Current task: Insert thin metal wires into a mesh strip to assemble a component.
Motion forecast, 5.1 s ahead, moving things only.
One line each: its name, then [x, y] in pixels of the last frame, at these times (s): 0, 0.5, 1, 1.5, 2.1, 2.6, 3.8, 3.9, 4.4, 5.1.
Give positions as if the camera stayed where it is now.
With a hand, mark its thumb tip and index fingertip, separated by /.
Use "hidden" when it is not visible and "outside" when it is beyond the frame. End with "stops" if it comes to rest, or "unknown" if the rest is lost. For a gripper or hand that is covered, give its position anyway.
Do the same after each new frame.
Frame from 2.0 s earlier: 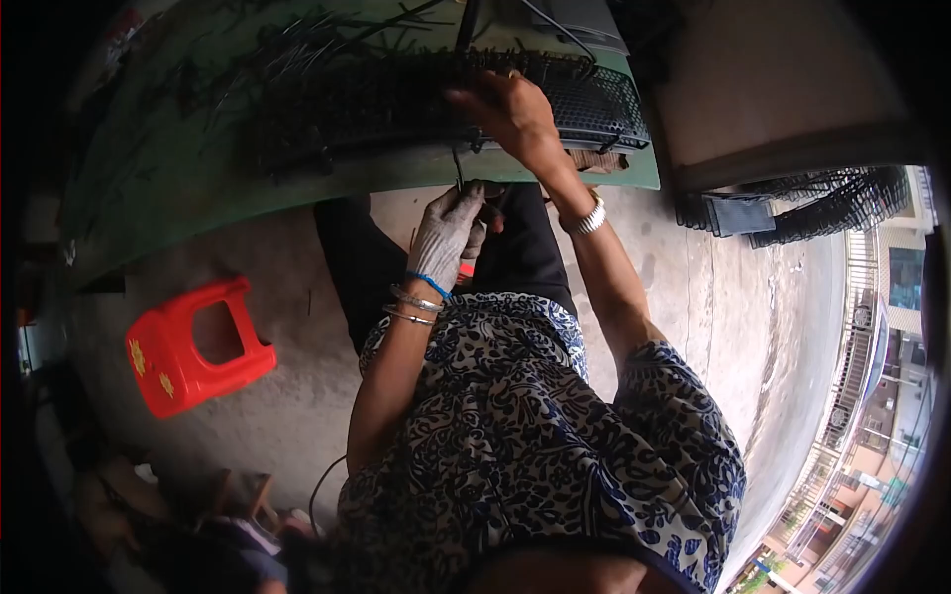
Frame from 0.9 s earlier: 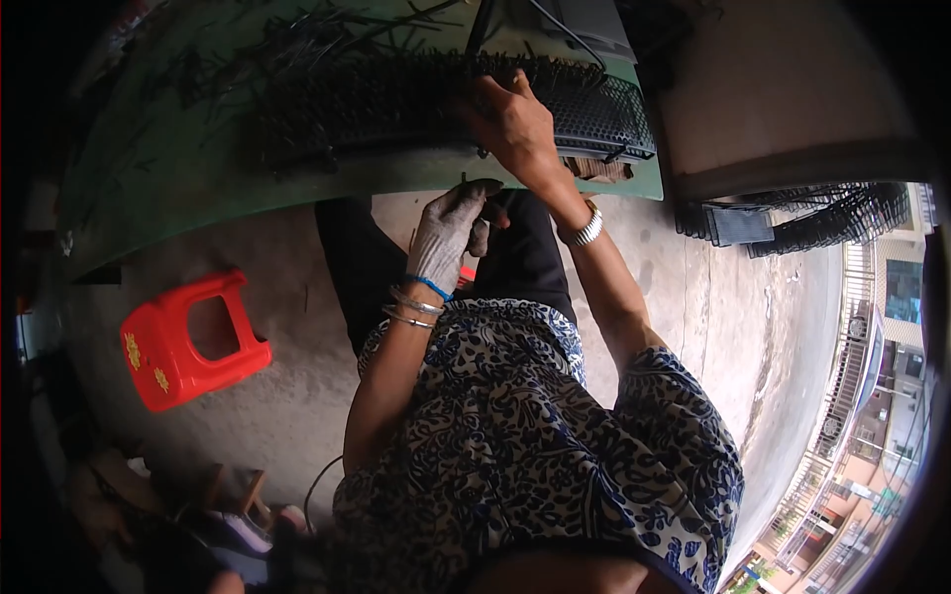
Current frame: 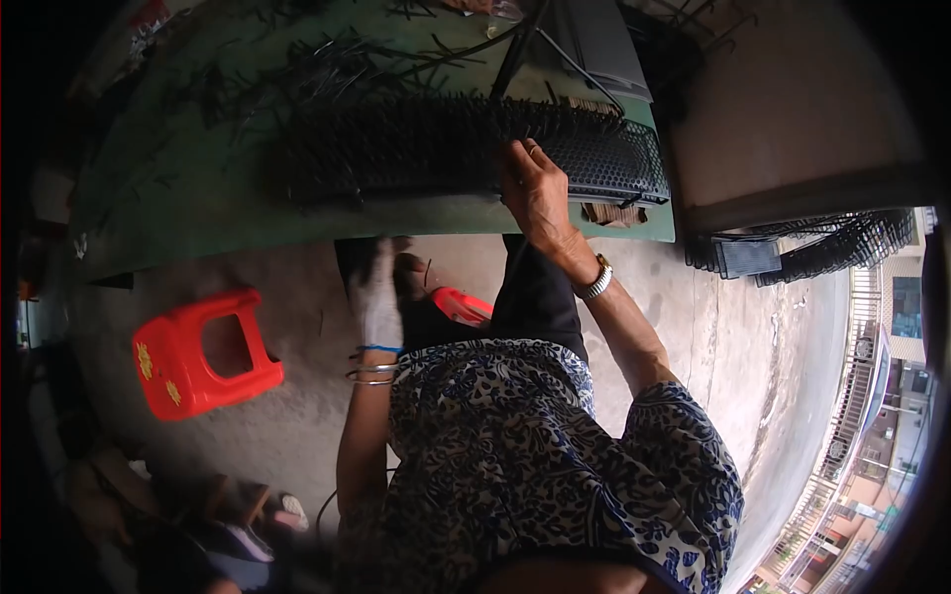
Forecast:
bundle of thin dark wires: hidden [340, 82] [340, 82] [343, 81] [314, 86] [312, 73] [266, 84] [258, 93] [233, 107] [253, 115]
left hand: [383, 238]/[408, 240] [260, 204]/[268, 203] [273, 107]/[230, 102] [262, 80]/[254, 65] [303, 64]/[299, 89] [298, 44]/[315, 45] [264, 64]/[269, 68] [253, 70]/[266, 69] [214, 90]/[223, 93] [239, 103]/[261, 92]
right hand: [506, 158]/[510, 156] [447, 89]/[453, 82] [418, 115]/[416, 55] [396, 87]/[410, 81] [330, 86]/[336, 90] [303, 57]/[311, 57] [259, 107]/[277, 92] [262, 108]/[278, 103] [311, 78]/[328, 79] [264, 112]/[264, 97]

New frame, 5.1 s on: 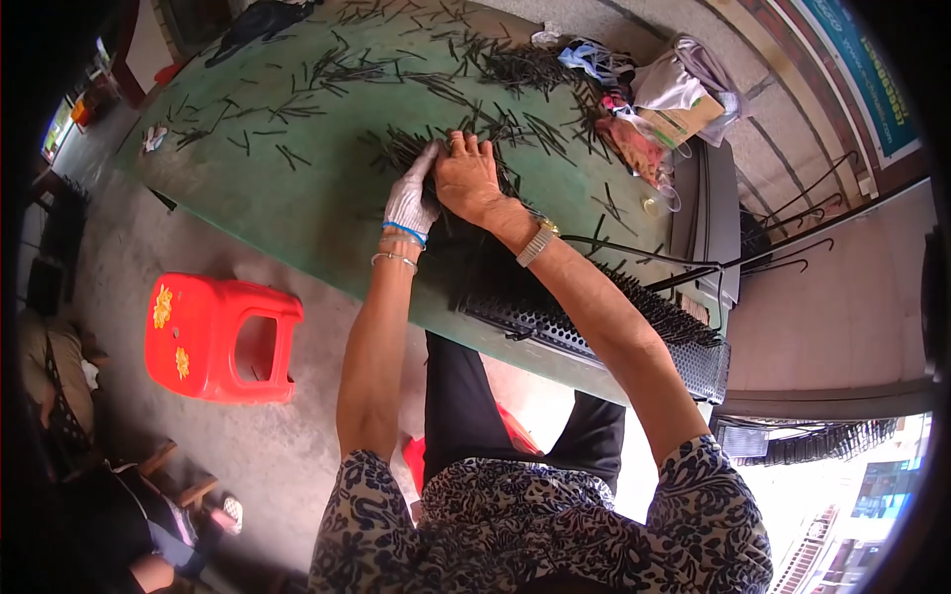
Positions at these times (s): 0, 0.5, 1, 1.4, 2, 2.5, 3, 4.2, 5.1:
bundle of thin dark wires: [428, 166] [431, 181] [426, 199] [432, 205] [423, 197] [408, 212] [372, 209] [549, 350] [587, 432]
left hand: [423, 144]/[442, 145] [393, 187]/[407, 172] [436, 211]/[424, 186] [461, 215]/[440, 192] [433, 207]/[419, 190] [404, 187]/[415, 184] [400, 203]/[390, 189] [546, 310]/[556, 317] [602, 434]/[603, 443]
right hand: [439, 171]/[442, 152] [381, 205]/[412, 164] [416, 173]/[425, 162] [422, 172]/[428, 170] [433, 214]/[441, 215] [434, 216]/[443, 213] [479, 224]/[478, 230] [625, 406]/[620, 403] [674, 343]/[681, 344]

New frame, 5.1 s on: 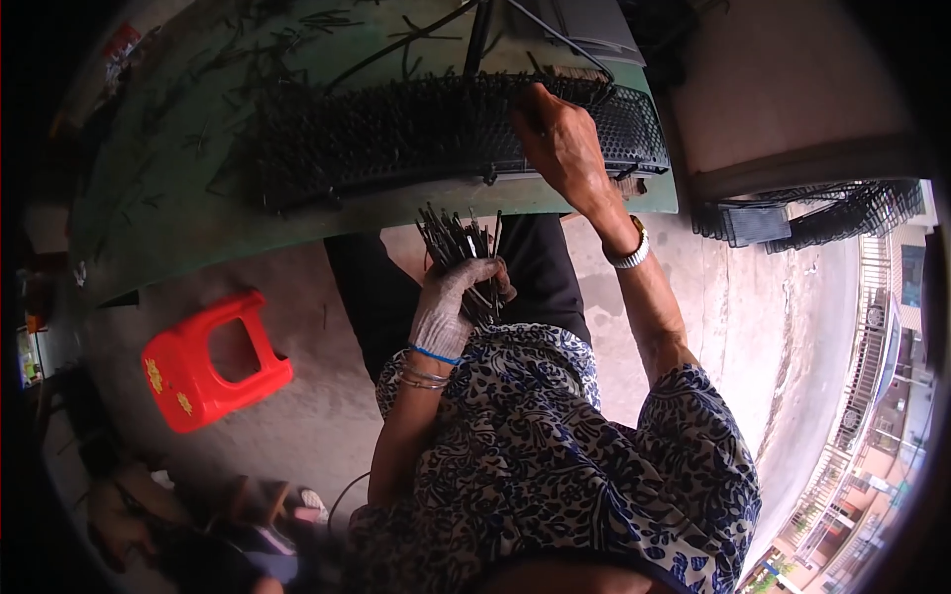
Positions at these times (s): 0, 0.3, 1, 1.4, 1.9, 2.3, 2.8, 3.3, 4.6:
bundle of thin dark wires: [465, 264] [462, 269] [459, 262] [468, 253] [456, 249] [459, 245] [459, 248] [464, 244] [478, 221]
left hand: [486, 259]/[495, 269] [483, 265]/[492, 275] [481, 251]/[492, 259] [485, 244]/[498, 253] [477, 238]/[488, 241] [472, 233]/[485, 233] [473, 235]/[487, 243] [480, 236]/[494, 237] [491, 208]/[504, 209]
right hand: [518, 111]/[531, 108] [511, 114]/[522, 110] [521, 115]/[518, 120] [501, 107]/[498, 112] [482, 143]/[485, 125] [510, 150]/[516, 147] [497, 124]/[498, 117] [485, 201]/[487, 196] [507, 111]/[513, 102]

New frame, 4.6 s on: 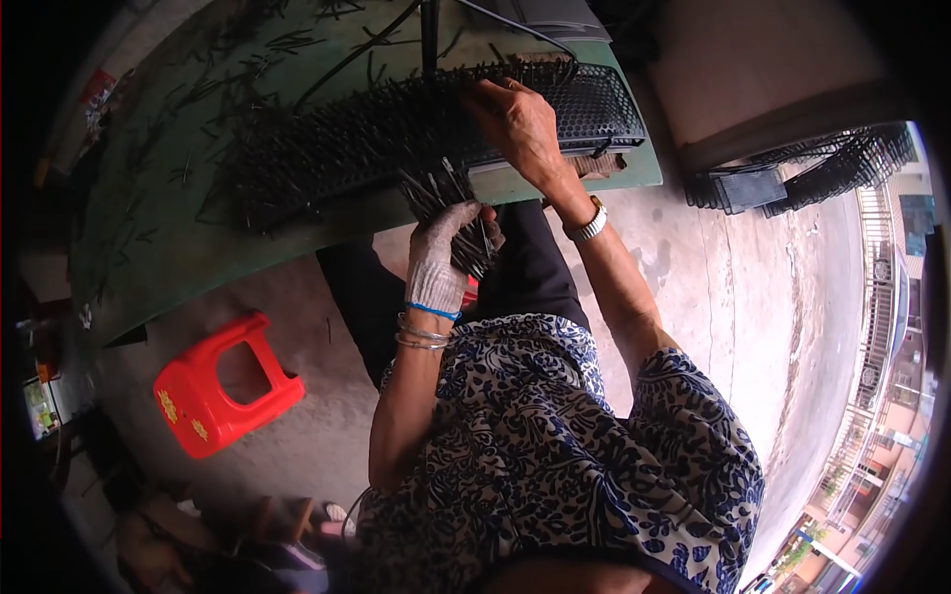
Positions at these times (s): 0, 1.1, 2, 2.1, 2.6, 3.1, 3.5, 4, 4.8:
right hand: [469, 105]/[475, 95] [471, 100]/[473, 90] [495, 90]/[498, 87] [486, 89]/[489, 87] [467, 129]/[469, 114] [492, 122]/[496, 120] [477, 99]/[485, 95] [469, 116]/[473, 107] [465, 189]/[464, 189]

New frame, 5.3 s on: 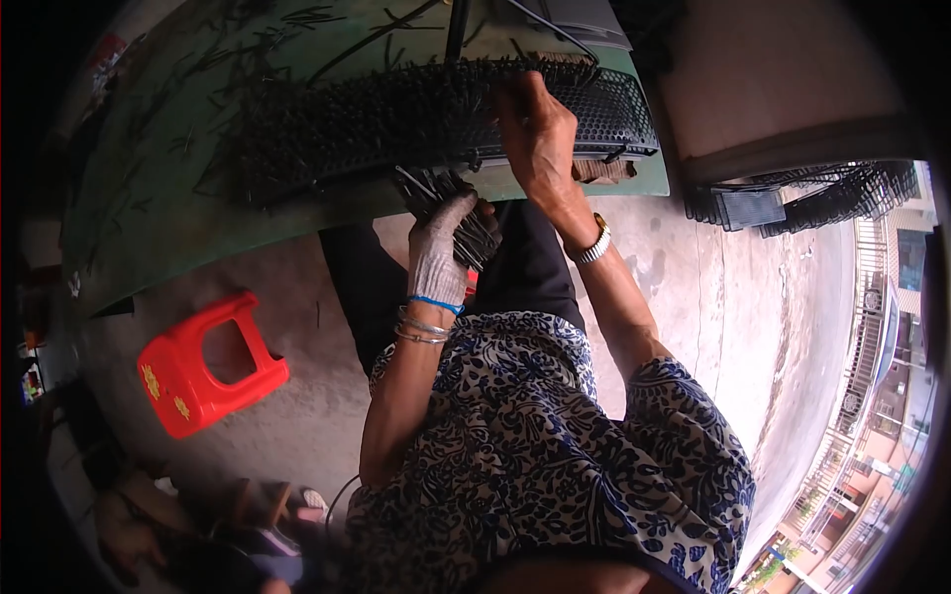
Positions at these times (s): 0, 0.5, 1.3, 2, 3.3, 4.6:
black mesh strip with inserted wires: [446, 116] [446, 116] [446, 116] [446, 116] [468, 163] [399, 125]
bundle of thin dark wires: [453, 215] [448, 220] [447, 220] [403, 209] [256, 77] [461, 216]
left hand: [466, 195]/[469, 192] [466, 200]/[471, 197] [463, 202]/[468, 197] [419, 190]/[421, 190] [269, 71]/[267, 79] [483, 203]/[488, 199]
right hand: [500, 94]/[502, 92] [476, 110]/[478, 100] [491, 155]/[491, 154] [541, 122]/[542, 93] [667, 134]/[657, 125] [493, 154]/[490, 139]

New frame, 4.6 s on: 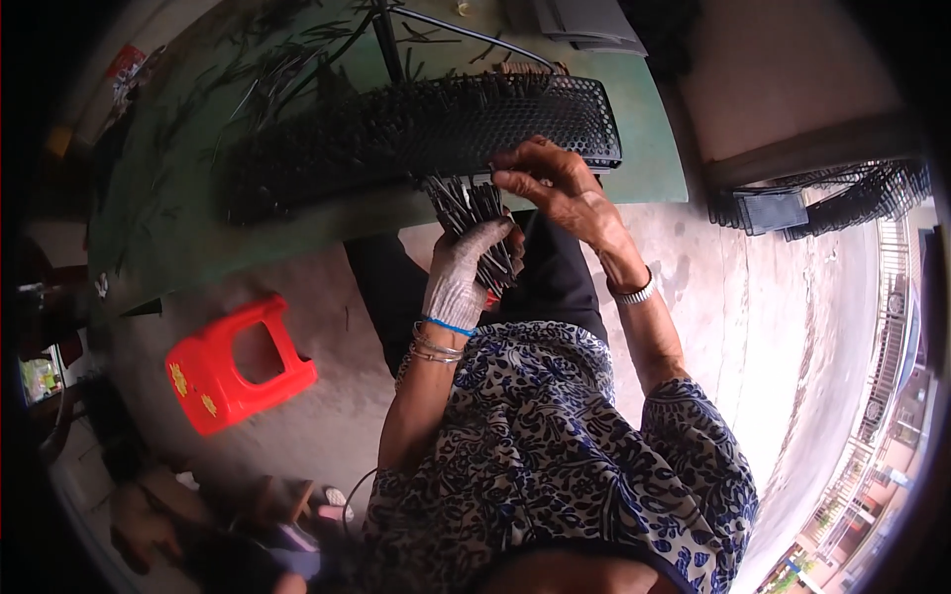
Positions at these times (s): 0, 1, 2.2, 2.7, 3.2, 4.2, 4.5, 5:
bundle of thin dark wires: [478, 230] [431, 227] [448, 295] [459, 234] [478, 302] [430, 235] [423, 233] [417, 233]
left hand: [499, 219]/[504, 214] [440, 205]/[448, 196] [405, 243]/[430, 237] [448, 254]/[473, 243] [459, 255]/[452, 243] [433, 217]/[447, 213] [428, 210]/[441, 206] [424, 215]/[436, 208]
right hand: [507, 171]/[505, 156] [425, 107]/[425, 94] [345, 239]/[321, 218] [331, 313]/[316, 298] [375, 205]/[377, 194] [422, 108]/[422, 99] [415, 111]/[416, 100] [418, 131]/[423, 115]

